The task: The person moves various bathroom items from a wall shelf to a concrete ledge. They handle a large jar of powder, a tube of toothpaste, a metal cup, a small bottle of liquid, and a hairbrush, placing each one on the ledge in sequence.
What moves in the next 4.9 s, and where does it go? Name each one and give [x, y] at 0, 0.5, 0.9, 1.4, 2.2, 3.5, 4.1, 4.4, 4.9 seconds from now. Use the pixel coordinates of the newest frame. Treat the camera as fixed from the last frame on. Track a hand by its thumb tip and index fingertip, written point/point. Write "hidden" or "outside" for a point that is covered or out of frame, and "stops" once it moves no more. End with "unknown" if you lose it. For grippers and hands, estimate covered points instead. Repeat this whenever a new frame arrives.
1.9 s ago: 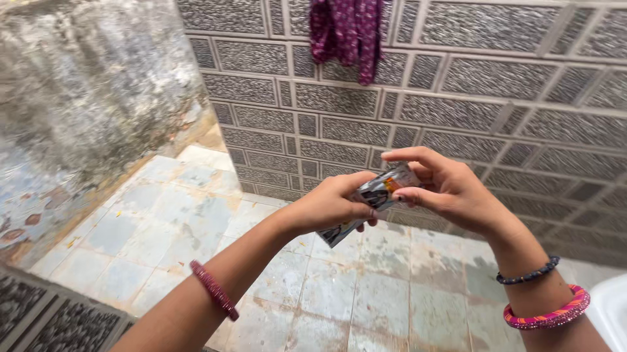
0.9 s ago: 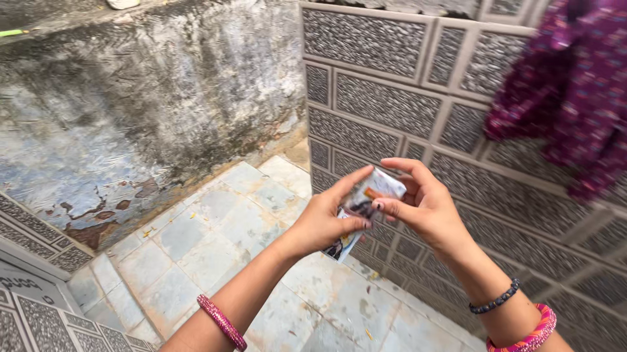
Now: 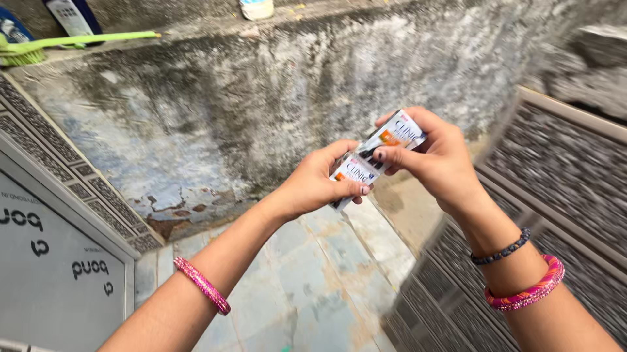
strip of white shampoo sachets: [370, 158] [281, 63] [272, 27] outside [230, 11] [213, 22] [213, 22] [213, 22] hidden
left hand: [364, 188]/[366, 161] [267, 77]/[272, 66] [262, 34]/[264, 24] outside [220, 12]/[219, 7] [205, 33]/[198, 22] [155, 73]/[142, 57] [119, 103]/[99, 87] [23, 198]/outside
right hand: [382, 150]/[381, 125] [291, 53]/[296, 22] [283, 18]/[282, 2] outside [237, 10]/[236, 4] [232, 15]/[227, 11] [212, 49]/[206, 45] [178, 66]/[170, 60] [83, 116]/[67, 111]

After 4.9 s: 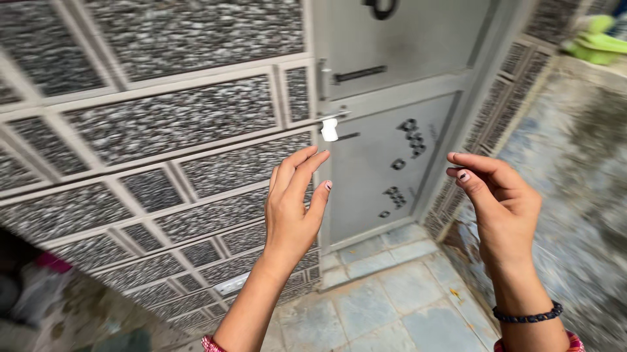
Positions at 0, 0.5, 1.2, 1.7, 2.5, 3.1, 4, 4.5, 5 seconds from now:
left hand: [327, 186]/[325, 156] [67, 189]/[45, 154] outside outside outside outside outside outside outside
right hand: [462, 175]/[460, 159] [221, 136]/[212, 120] outside outside outside outside outside outside outside

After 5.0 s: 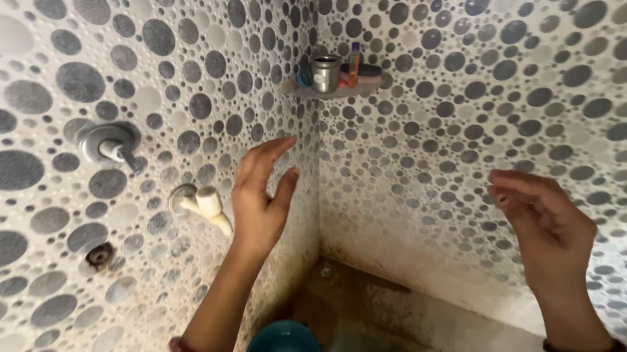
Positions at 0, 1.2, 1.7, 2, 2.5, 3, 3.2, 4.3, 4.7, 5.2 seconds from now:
small steel cup: [326, 74] [326, 74] [325, 72] [324, 74] [331, 67] [319, 96] [306, 117] [276, 329] outside hidden
left hand: [293, 172]/[291, 143] [320, 60]/[311, 42] [325, 82]/[309, 61] [322, 80]/[305, 61] [330, 77]/[317, 51] [323, 108]/[310, 93] [312, 132]/[297, 118] outside outside unknown
right hand: [501, 199]/[497, 177] [371, 59]/[370, 45] [329, 81]/[327, 67] [324, 80]/[324, 77] [335, 79]/[333, 69] [327, 108]/[319, 92] [318, 130]/[305, 107] [321, 345]/[247, 280] outside unknown

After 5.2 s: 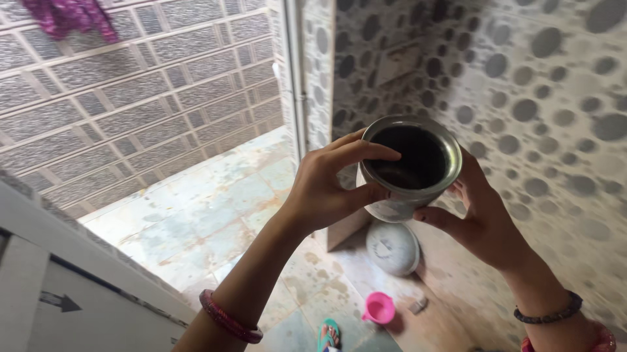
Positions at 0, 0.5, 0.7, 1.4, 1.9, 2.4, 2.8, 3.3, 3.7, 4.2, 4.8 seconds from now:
small steel cup: [407, 168] [308, 84] [277, 74] [171, 43] [117, 26] [61, 17] [0, 27] outside outside outside outside
left hand: [387, 199]/[394, 152] [293, 106]/[293, 72] [267, 94]/[263, 64] [162, 54]/[153, 34] [107, 35]/[100, 20] [60, 26]/[37, 3] [6, 41]/outside outside outside outside outside
right hand: [417, 217]/[434, 145] [323, 115]/[322, 72] [294, 99]/[290, 61] [191, 79]/[185, 37] [138, 60]/[131, 20] [89, 47]/[67, 11] [36, 54]/[3, 22] outside outside outside outside

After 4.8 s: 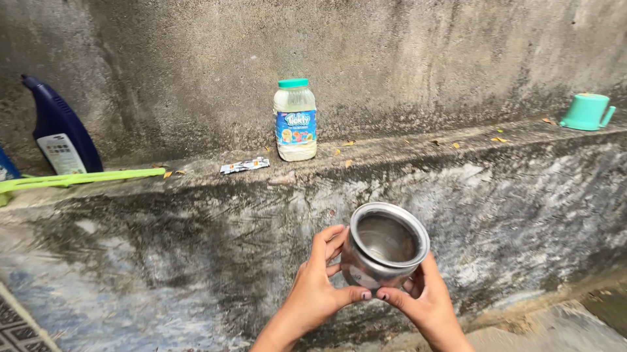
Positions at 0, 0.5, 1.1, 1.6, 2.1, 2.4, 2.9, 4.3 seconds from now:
small steel cup: [383, 247] [377, 172] [353, 140] [344, 139] [346, 132] [346, 132] hidden hidden
left hand: [370, 294]/[340, 228] [367, 198]/[350, 175] [352, 162]/[334, 144] [351, 164]/[330, 149] [344, 166]/[334, 151] [307, 184]/[307, 182] [206, 299]/[203, 302] unknown
right hand: [381, 292]/[401, 239] [379, 200]/[389, 175] [353, 159]/[360, 143] [344, 153]/[353, 137] [357, 149]/[364, 135] [328, 158]/[327, 151] [238, 237]/[233, 225] outside

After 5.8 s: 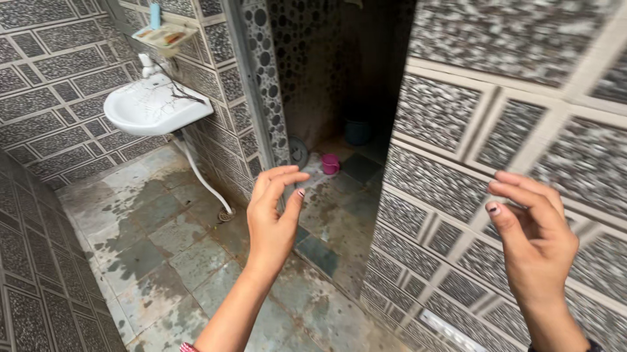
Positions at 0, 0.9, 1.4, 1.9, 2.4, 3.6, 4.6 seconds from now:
left hand: [300, 193]/[303, 177] [243, 87]/[243, 78] [258, 49]/[260, 44] [300, 23]/[301, 17] outside outside outside
right hand: [493, 205]/[497, 187] [328, 82]/[328, 71] [330, 53]/[332, 46] [372, 43]/[375, 37] [408, 6]/[411, 0] outside outside

